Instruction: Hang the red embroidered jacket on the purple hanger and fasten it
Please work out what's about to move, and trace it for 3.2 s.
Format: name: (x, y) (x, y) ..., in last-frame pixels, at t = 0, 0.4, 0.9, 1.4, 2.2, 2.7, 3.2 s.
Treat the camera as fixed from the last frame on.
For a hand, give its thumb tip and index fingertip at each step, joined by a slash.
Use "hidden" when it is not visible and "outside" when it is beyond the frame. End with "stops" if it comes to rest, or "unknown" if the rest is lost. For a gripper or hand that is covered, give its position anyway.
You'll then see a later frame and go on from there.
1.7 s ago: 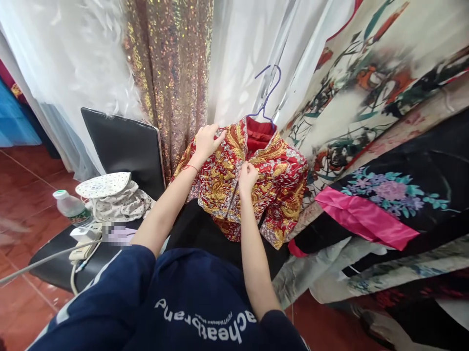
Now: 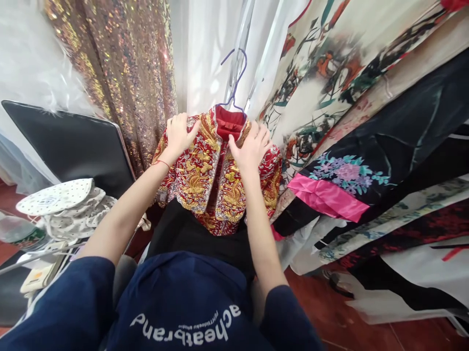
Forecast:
red and gold embroidered jacket: (218, 171) (227, 173) (234, 174) (237, 178) (254, 188) (241, 189) (227, 190)
red embroidered skirt: (216, 222) (216, 222) (216, 222) (216, 222) (216, 222) (199, 183) (234, 180)
left hand: (203, 123)/(194, 120) (208, 149)/(189, 124) (164, 111)/(162, 110) (173, 112)/(167, 109) (190, 129)/(186, 129) (193, 131)/(187, 130) unknown
right hand: (231, 137)/(243, 129) (237, 135)/(242, 134) (236, 137)/(241, 137) (246, 130)/(243, 139) (263, 140)/(264, 142) unknown

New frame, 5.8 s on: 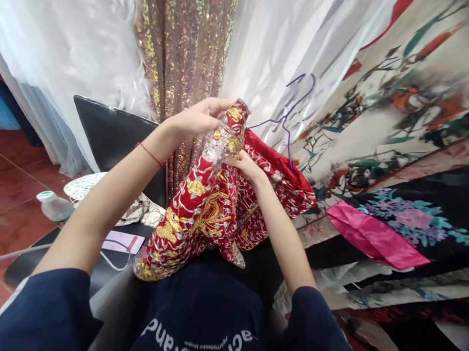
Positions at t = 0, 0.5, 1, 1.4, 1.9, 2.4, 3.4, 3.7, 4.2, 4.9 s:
red and gold embroidered jacket: (202, 205) (203, 129) (126, 134) (130, 136) (132, 138) (120, 128) (147, 118) stops
red embroidered skirt: (271, 195) (271, 195) (271, 195) (271, 195) (271, 195) (271, 195) (247, 179) (252, 183) (253, 190) (249, 185)
right hand: (220, 160)/(213, 149) (223, 98)/(225, 87) (139, 159)/(132, 163) (155, 165)/(137, 159) (172, 140)/(152, 127) (158, 142)/(137, 125) (234, 154)/(237, 154) (229, 149)/(228, 152) (238, 176)/(234, 183) (231, 145)/(232, 152)

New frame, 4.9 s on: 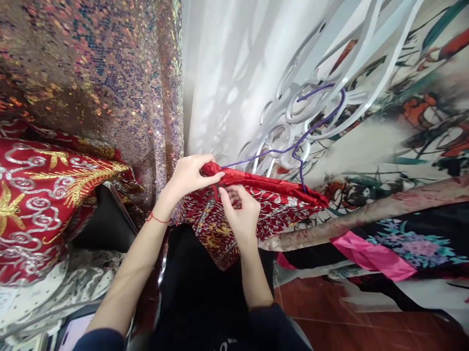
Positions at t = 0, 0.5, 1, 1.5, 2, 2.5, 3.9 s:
red embroidered skirt: (245, 214) (246, 213) (243, 213) (244, 213) (251, 211) (252, 210) (256, 212)
left hand: (222, 174)/(210, 173) (215, 177)/(214, 171) (197, 177)/(211, 174) (198, 177)/(212, 174) (225, 180)/(212, 177) (231, 169)/(207, 179) (235, 174)/(216, 180)
right hand: (222, 189)/(223, 193) (226, 178)/(227, 184) (271, 193)/(271, 192) (294, 193)/(282, 195) (220, 187)/(221, 193) (219, 184)/(219, 185) (224, 188)/(222, 185)

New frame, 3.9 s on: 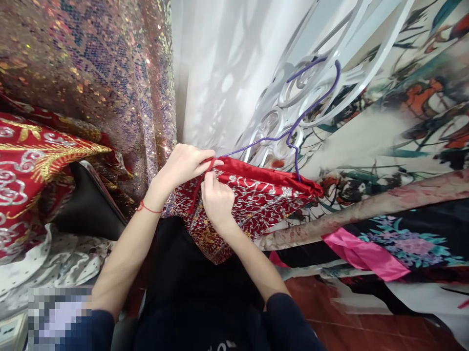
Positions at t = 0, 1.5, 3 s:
red embroidered skirt: (245, 205) (246, 210) (242, 233)
left hand: (221, 161)/(203, 168) (175, 140)/(175, 145) (228, 240)/(228, 198)
right hand: (210, 176)/(210, 174) (308, 213)/(306, 213) (270, 226)/(275, 238)

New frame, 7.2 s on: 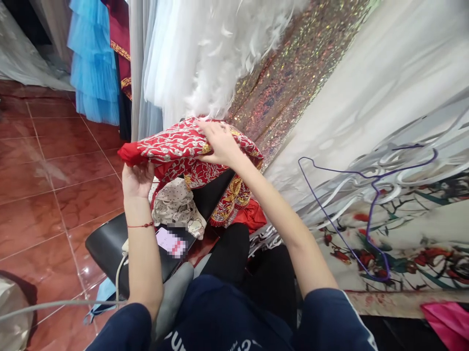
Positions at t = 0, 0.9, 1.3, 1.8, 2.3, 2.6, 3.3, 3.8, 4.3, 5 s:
red embroidered skirt: (194, 156) (246, 145) (258, 169) (290, 174) (313, 204) (307, 212) (307, 224) (307, 229) (305, 225) (322, 228)
left hand: (129, 153)/(137, 151) (195, 165)/(192, 167) (214, 151)/(222, 160) (272, 149)/(267, 147) (287, 156)/(276, 165) (287, 171)/(280, 175) (284, 172)/(280, 175) (288, 195)/(278, 185) (270, 190)/(269, 176) (314, 202)/(301, 200)
right hand: (198, 155)/(195, 123) (294, 101)/(292, 101) (297, 143)/(292, 141) (344, 174)/(340, 164) (355, 238)/(339, 223) (351, 245)/(343, 246) (366, 272)/(359, 268) (375, 272)/(362, 263) (376, 270)/(364, 260) (376, 265)/(362, 258)

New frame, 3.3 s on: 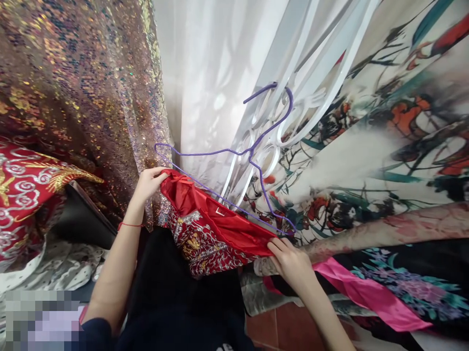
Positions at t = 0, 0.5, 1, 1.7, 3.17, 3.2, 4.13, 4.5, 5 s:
red embroidered skirt: (213, 229) (216, 231) (211, 231) (216, 243) (223, 260) (223, 259) (210, 257) (205, 242) (204, 224)
left hand: (170, 174)/(173, 175) (185, 201)/(177, 187) (160, 206)/(160, 183) (192, 221)/(183, 219) (223, 219)/(206, 221) (223, 219)/(207, 221) (214, 218)/(208, 212) (202, 254)/(193, 228) (148, 191)/(156, 183)
right hand: (274, 249)/(268, 248) (280, 244)/(271, 238) (280, 244)/(270, 237) (273, 252)/(263, 246) (291, 244)/(277, 238) (291, 242)/(278, 237) (252, 221)/(248, 203) (250, 211)/(246, 208) (248, 211)/(246, 210)

